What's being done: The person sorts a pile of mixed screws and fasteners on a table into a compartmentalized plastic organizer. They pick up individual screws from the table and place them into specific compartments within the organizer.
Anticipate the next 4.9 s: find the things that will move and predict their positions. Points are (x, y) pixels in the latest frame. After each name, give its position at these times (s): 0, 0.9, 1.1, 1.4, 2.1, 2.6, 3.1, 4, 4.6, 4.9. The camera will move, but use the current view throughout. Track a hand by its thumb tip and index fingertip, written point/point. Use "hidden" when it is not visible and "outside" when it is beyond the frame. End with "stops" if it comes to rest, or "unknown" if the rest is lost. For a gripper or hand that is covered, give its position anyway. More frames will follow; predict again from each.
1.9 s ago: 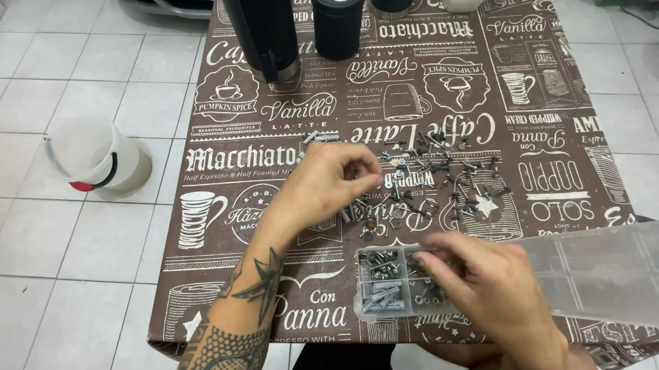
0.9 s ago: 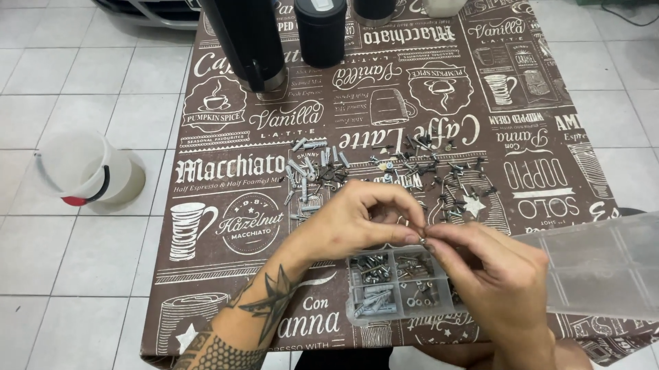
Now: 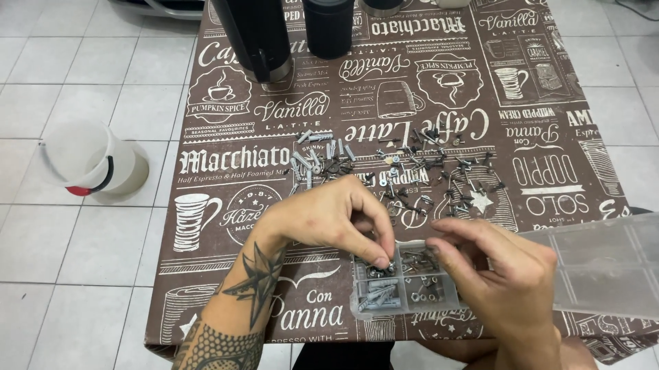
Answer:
small metal screw: hidden hidden hidden (421, 226) (437, 233) hidden hidden hidden hidden hidden
left hand: (387, 266)/(387, 263) (369, 201)/(369, 211) (406, 220)/(405, 220) (413, 232)/(416, 232) (419, 232)/(432, 235) (377, 157)/(384, 162) (350, 213)/(363, 210) (410, 224)/(419, 215) (415, 241)/(431, 212) (389, 188)/(391, 178)
right hand: (425, 243)/(434, 225) (427, 241)/(431, 219) (428, 234)/(428, 213) (424, 237)/(429, 218) (434, 234)/(441, 228) (409, 261)/(406, 255) (413, 258)/(411, 242) (418, 247)/(423, 226) (416, 243)/(420, 227) (422, 257)/(423, 240)

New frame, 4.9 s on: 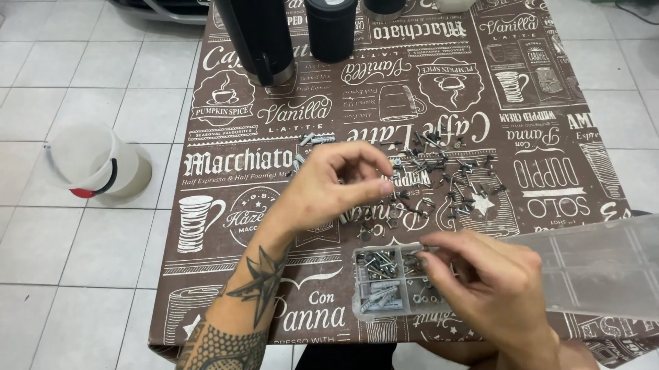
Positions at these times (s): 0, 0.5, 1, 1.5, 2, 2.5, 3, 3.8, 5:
small dark screw: hidden hidden hidden hidden hidden (410, 229) (433, 239) (456, 250) hidden
left hand: (390, 190)/(391, 180) (377, 216)/(375, 214) (368, 231)/(367, 228) (376, 228)/(366, 226) (352, 229)/(351, 236) (399, 234)/(400, 236) (430, 247)/(439, 236) (387, 171)/(389, 176) (348, 182)/(349, 169)
right hand: (422, 257)/(423, 241) (416, 261)/(413, 245) (419, 256)/(415, 237) (423, 253)/(421, 231) (424, 253)/(420, 233) (421, 240)/(419, 223) (431, 233)/(432, 224) (457, 251)/(455, 246) (428, 270)/(427, 252)

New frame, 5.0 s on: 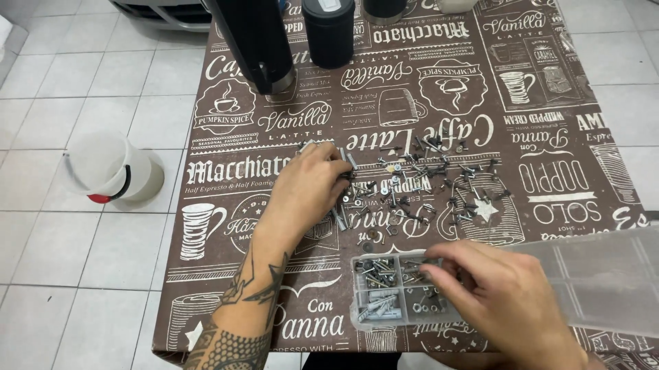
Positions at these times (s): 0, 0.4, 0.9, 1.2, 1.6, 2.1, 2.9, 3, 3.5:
black wide-head screw: hidden hidden hidden hidden hidden (424, 233) (458, 255) (471, 262) (539, 279)
thin silver screw: hidden hidden hidden hidden hidden hidden (436, 257) (433, 251) (423, 220)
left hand: (346, 187)/(348, 175) (333, 183)/(353, 184) (342, 182)/(351, 177) (338, 188)/(363, 182) (342, 195)/(363, 199) (414, 235)/(425, 229) (430, 249)/(436, 238) (426, 239)/(432, 229) (414, 224)/(422, 208)
right hand: (426, 277)/(425, 259) (423, 275)/(424, 256) (426, 274)/(428, 255) (425, 273)/(427, 254) (421, 271)/(423, 253) (429, 244)/(431, 220) (462, 263)/(453, 255) (474, 266)/(465, 261) (542, 277)/(521, 297)

